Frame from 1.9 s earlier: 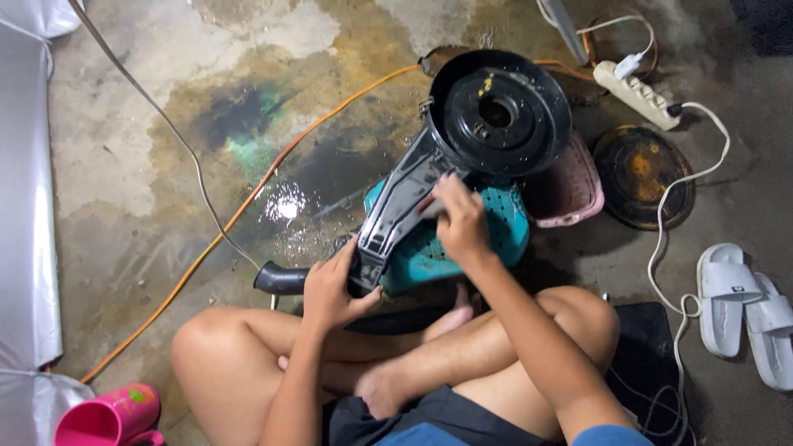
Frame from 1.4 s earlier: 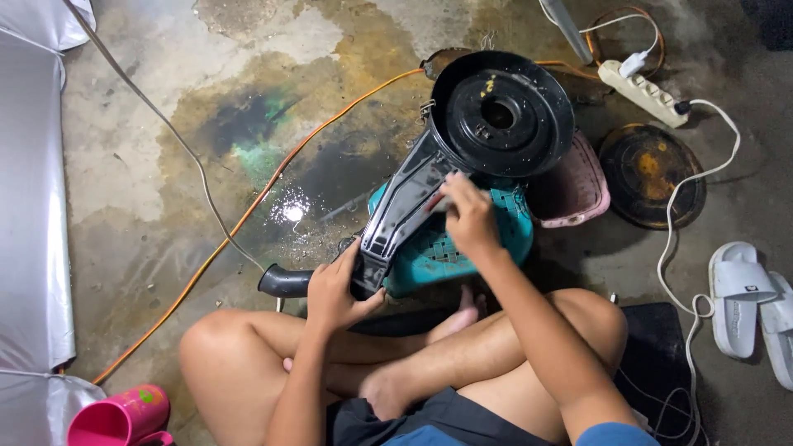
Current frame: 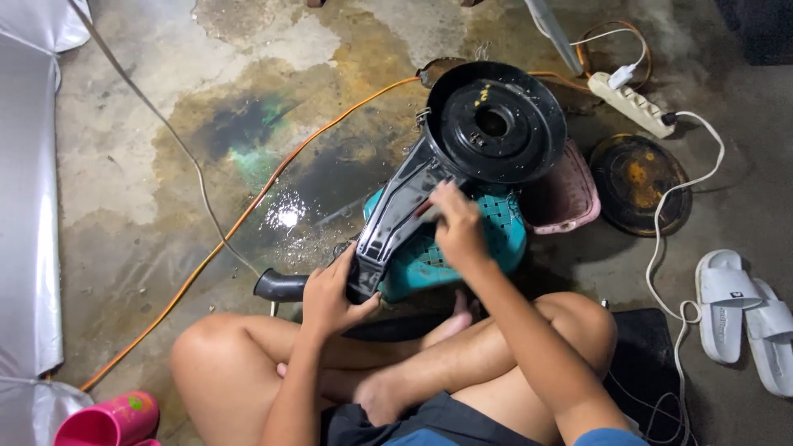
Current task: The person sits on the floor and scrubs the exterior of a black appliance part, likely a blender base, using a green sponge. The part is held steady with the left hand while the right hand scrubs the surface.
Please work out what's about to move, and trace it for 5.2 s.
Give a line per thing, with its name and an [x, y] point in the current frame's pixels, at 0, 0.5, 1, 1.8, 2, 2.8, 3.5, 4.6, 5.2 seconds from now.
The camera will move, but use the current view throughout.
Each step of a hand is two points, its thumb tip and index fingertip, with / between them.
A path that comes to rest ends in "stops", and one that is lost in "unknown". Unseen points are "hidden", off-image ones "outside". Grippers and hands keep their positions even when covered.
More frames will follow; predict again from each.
reddish-brown sandpaper pad: [431, 211] [606, 171] [595, 173] [582, 176] [595, 162] [433, 213] [436, 206] [387, 255] [416, 221]
right hand: [440, 215]/[426, 198] [589, 176]/[594, 168] [523, 199]/[533, 195] [570, 185]/[570, 179] [582, 163]/[593, 163] [446, 214]/[428, 197] [448, 209]/[435, 189] [398, 251]/[378, 241] [430, 223]/[415, 204]

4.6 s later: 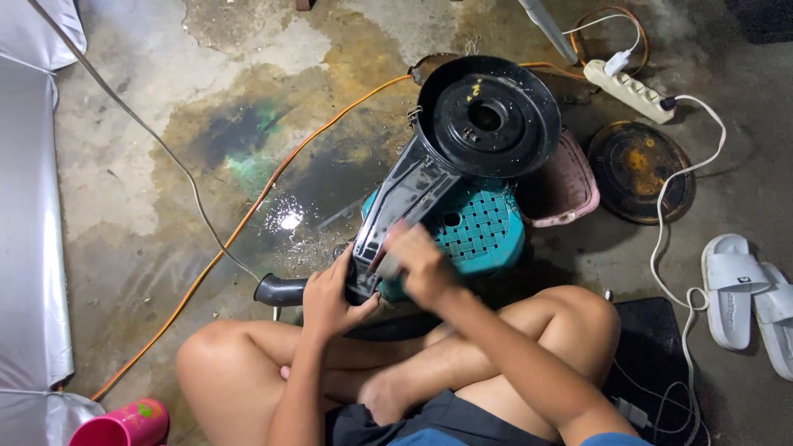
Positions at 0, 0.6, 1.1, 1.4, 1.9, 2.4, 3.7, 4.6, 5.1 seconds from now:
reddish-brown sandpaper pad: [387, 256] [416, 221] [397, 248] [417, 221] [384, 270] [400, 245] [387, 257] [404, 240] [398, 242]
right hand: [398, 252]/[377, 242] [430, 223]/[415, 205] [406, 240]/[387, 234] [429, 224]/[415, 204] [395, 262]/[372, 251] [412, 241]/[391, 230] [398, 251]/[376, 244] [416, 235]/[396, 226] [411, 240]/[391, 229]

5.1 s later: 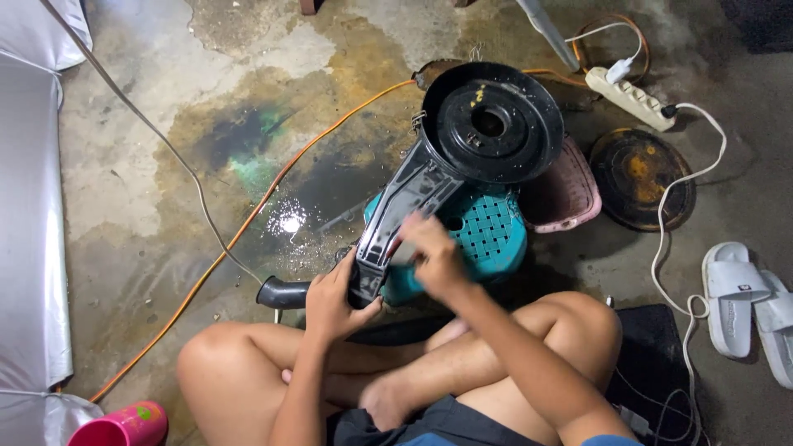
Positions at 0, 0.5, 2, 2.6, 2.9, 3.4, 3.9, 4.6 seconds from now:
reddish-brown sandpaper pad: [401, 245] [389, 270] [394, 262] [388, 291] [397, 266] [409, 258] [421, 240] [407, 257]
right hand: [413, 243]/[395, 232] [398, 266]/[380, 257] [407, 259]/[388, 247] [399, 284]/[378, 268] [411, 260]/[390, 246] [428, 249]/[403, 236] [438, 232]/[418, 216] [422, 245]/[400, 233]

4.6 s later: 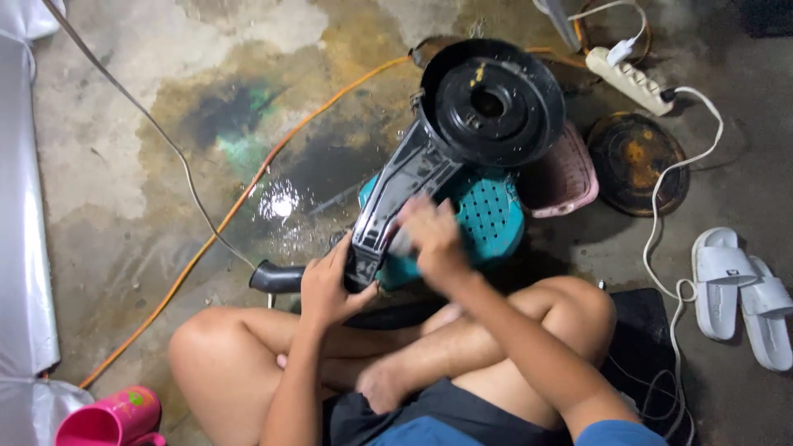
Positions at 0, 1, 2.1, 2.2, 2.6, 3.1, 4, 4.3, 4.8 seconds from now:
reddish-brown sandpaper pad: [400, 238] [388, 230] [420, 204] [405, 222] [418, 210] [411, 217] [428, 194] [428, 198] [401, 233]
right hand: [416, 226]/[393, 213] [398, 255]/[371, 235] [430, 208]/[409, 194] [414, 227]/[391, 218] [429, 211]/[405, 202] [420, 216]/[397, 209] [438, 202]/[417, 189] [437, 204]/[416, 192] [409, 233]/[386, 228]

